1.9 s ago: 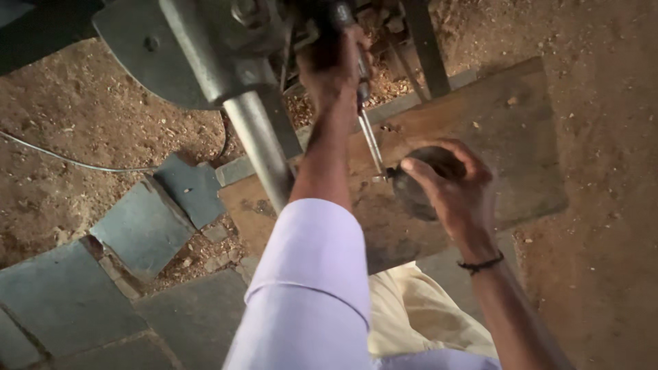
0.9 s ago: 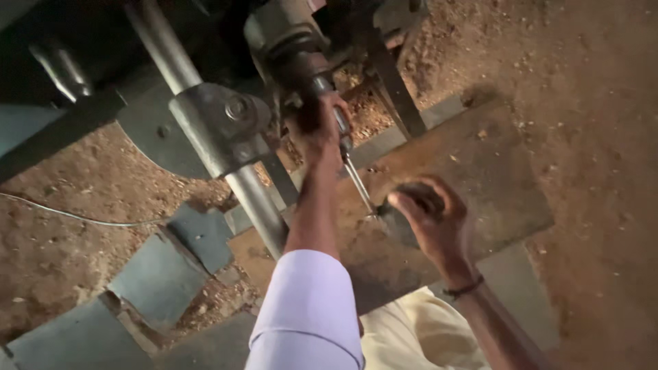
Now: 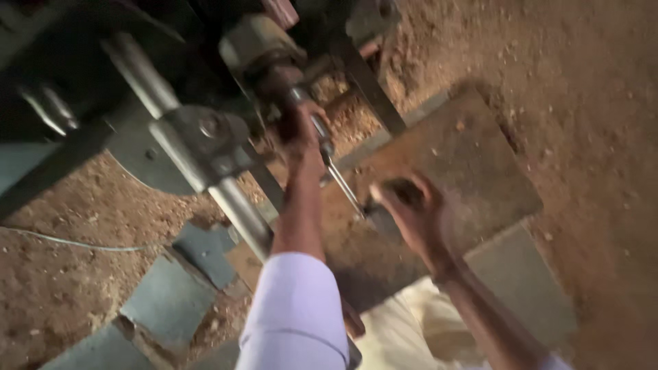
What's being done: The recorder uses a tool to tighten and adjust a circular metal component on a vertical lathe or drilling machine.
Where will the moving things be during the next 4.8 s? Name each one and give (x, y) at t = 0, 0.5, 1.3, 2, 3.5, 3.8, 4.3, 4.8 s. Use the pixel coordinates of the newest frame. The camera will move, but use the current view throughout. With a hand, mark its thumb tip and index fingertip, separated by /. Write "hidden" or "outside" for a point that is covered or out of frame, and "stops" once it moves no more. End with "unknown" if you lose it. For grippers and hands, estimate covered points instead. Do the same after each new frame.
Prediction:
dark round disc: (395, 208) (397, 201) (391, 185) (397, 209) (397, 210) (397, 205) (386, 186) (396, 203)
left hand: (309, 84)/(304, 92) (314, 89)/(305, 97) (314, 99)/(305, 103) (314, 94)/(310, 101) (310, 94)/(306, 103) (313, 92)/(305, 102) (314, 98)/(309, 104) (314, 94)/(311, 100)
right hand: (374, 184)/(383, 175) (377, 180)/(382, 173) (379, 172)/(388, 160) (378, 187)/(382, 177) (380, 191)/(391, 179) (379, 185)/(386, 175) (374, 173)/(384, 163) (380, 179)/(385, 169)

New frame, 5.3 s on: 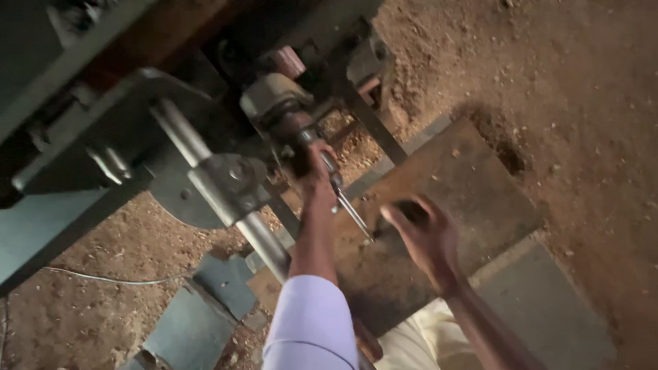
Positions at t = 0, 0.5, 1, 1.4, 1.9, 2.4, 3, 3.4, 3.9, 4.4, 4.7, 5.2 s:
dark round disc: (402, 226) (392, 202) (397, 233) (393, 216) (405, 286) (379, 278) (409, 309) (385, 316) (388, 255) (393, 249) (379, 245) (379, 241)
drill chuck with steel cutter bit: (338, 193) (338, 185) (334, 208) (335, 198) (311, 197) (297, 194) (281, 188) (289, 189) (300, 201) (302, 204) (304, 211) (309, 202)
left hand: (320, 140)/(317, 145) (323, 137)/(322, 147) (308, 156)/(305, 162) (310, 139)/(306, 149) (325, 171)/(307, 157) (280, 204)/(291, 183) (266, 207)/(267, 190) (287, 206)/(278, 179) (289, 217)/(281, 190) (292, 216)/(284, 190) (296, 216)/(297, 193) (297, 210)/(294, 188)
right hand: (388, 211)/(399, 204) (381, 191)/(396, 180) (395, 209)/(399, 213) (397, 197)/(398, 198) (430, 278)/(420, 268) (397, 265)/(391, 258) (435, 309)/(432, 297) (403, 310)/(405, 302) (393, 240)/(404, 237) (395, 234)/(403, 222) (373, 228)/(383, 216) (367, 227)/(380, 217)

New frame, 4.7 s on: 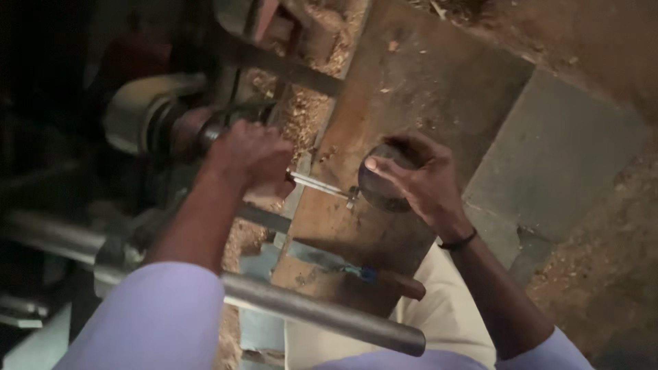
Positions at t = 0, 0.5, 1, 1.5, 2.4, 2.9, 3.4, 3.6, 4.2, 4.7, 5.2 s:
dark round disc: (388, 177) (385, 173) (387, 178) (376, 161) (374, 156) (383, 168) (368, 158) (356, 145) (367, 152) (358, 153) (357, 135)
drill chuck with steel cutter bit: (293, 177) (292, 165) (300, 175) (297, 168) (299, 161) (301, 169) (294, 171) (286, 163) (296, 169) (289, 171) (293, 156)
left hand: (285, 187)/(275, 161) (283, 180)/(269, 158) (288, 172)/(294, 153) (291, 173)/(267, 156) (286, 170)/(277, 151) (283, 171)/(274, 161) (288, 171)/(279, 153) (285, 176)/(278, 157) (289, 176)/(273, 155) (289, 174)/(274, 155) (285, 171)/(272, 152)
right hand: (371, 161)/(379, 141) (363, 164)/(375, 144) (362, 162)/(373, 144) (356, 151)/(365, 135) (357, 141)/(369, 129) (361, 151)/(369, 137) (346, 147)/(358, 123) (341, 139)/(345, 123) (346, 137)/(354, 123) (345, 145)/(354, 125) (345, 121)/(353, 108)

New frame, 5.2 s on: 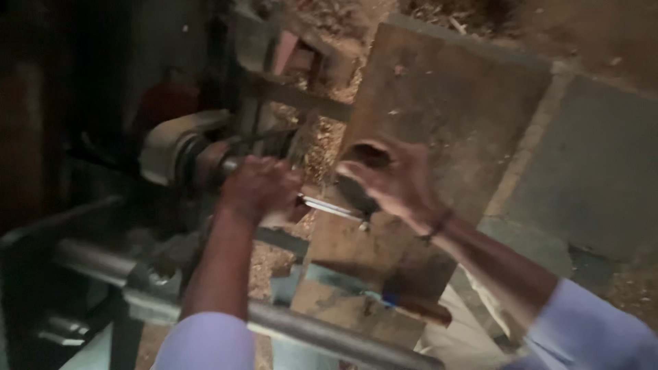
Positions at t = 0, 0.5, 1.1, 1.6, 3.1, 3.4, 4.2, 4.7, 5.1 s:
dark round disc: (361, 178) (382, 199) (371, 192) (368, 180) (398, 190) (387, 196) (397, 206) (368, 178) (379, 202)
drill chuck with steel cutter bit: (305, 199) (303, 211) (302, 209) (305, 198) (316, 199) (315, 200) (316, 208) (309, 194) (313, 215)
left hand: (299, 215)/(285, 198) (301, 218)/(289, 197) (303, 219)/(290, 193) (298, 219)/(287, 196) (311, 210)/(291, 198) (314, 208)/(287, 195) (313, 204)/(300, 194) (308, 216)/(298, 197) (304, 197)/(298, 196)
right hand: (348, 167)/(355, 153) (362, 192)/(369, 171) (355, 184)/(364, 159) (358, 173)/(365, 152) (404, 167)/(402, 152) (377, 175)/(378, 157) (372, 201)/(383, 171) (352, 175)/(364, 152) (359, 195)/(371, 172)

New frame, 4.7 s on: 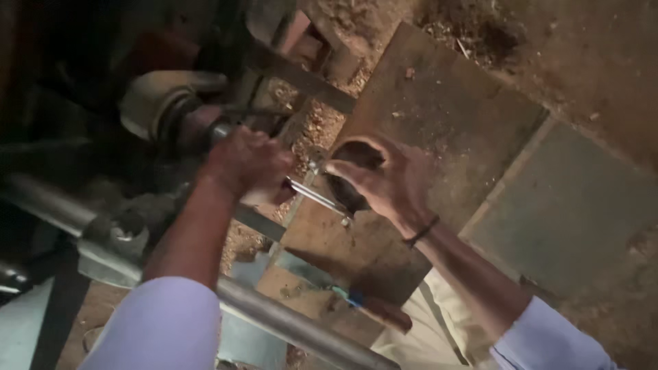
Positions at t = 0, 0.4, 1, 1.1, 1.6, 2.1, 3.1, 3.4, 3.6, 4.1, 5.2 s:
dark round disc: (354, 176) (362, 201) (350, 178) (357, 191) (370, 179) (362, 191) (373, 200) (361, 196) (357, 183) (364, 197) (374, 202)
drill chuck with steel cutter bit: (292, 184) (293, 205) (297, 189) (290, 195) (301, 183) (287, 191) (294, 195) (293, 197) (300, 189) (294, 193) (295, 198)
left hand: (287, 206)/(280, 186) (287, 187)/(280, 184) (285, 204)/(278, 186) (286, 193)/(281, 181) (287, 196)/(276, 183) (288, 201)/(280, 179) (294, 186)/(284, 178) (297, 202)/(285, 179) (291, 207)/(286, 184) (288, 196)/(282, 182) (283, 199)/(274, 180)
right hand: (338, 170)/(353, 149) (343, 192)/(357, 170) (334, 166)/(346, 143) (340, 183)/(351, 159) (355, 171)/(365, 153) (348, 182)/(363, 162) (354, 190)/(368, 168) (348, 190)/(366, 168) (342, 169)/(358, 150) (344, 183)/(362, 168) (351, 189)/(368, 170)

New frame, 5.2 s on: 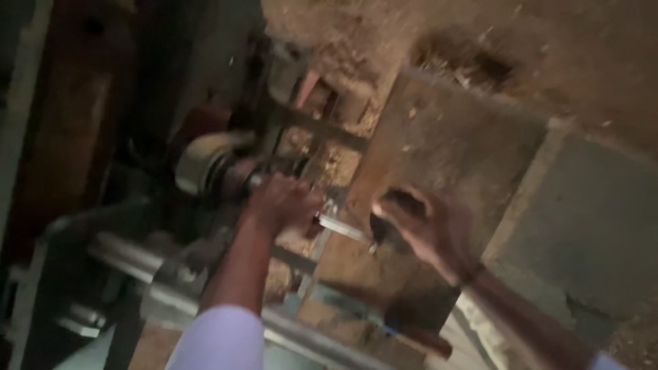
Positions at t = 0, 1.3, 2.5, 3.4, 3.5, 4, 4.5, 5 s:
dark round disc: (396, 218) (393, 209) (383, 198) (389, 211) (391, 211) (381, 196) (404, 213) (375, 186)
drill chuck with steel cutter bit: (320, 219) (321, 211) (322, 208) (313, 214) (318, 215) (321, 213) (321, 210) (319, 200)
left hand: (308, 220)/(299, 203) (317, 219)/(311, 196) (313, 215)/(313, 197) (309, 212)/(304, 193) (310, 212)/(300, 192) (315, 215)/(305, 195) (313, 207)/(309, 193) (311, 212)/(305, 196)
right hand: (374, 207)/(388, 188) (376, 204)/(395, 181) (367, 189)/(378, 169) (370, 200)/(383, 180) (374, 196)/(383, 183) (368, 185)/(384, 166) (387, 195)/(398, 176) (364, 169)/(377, 154)

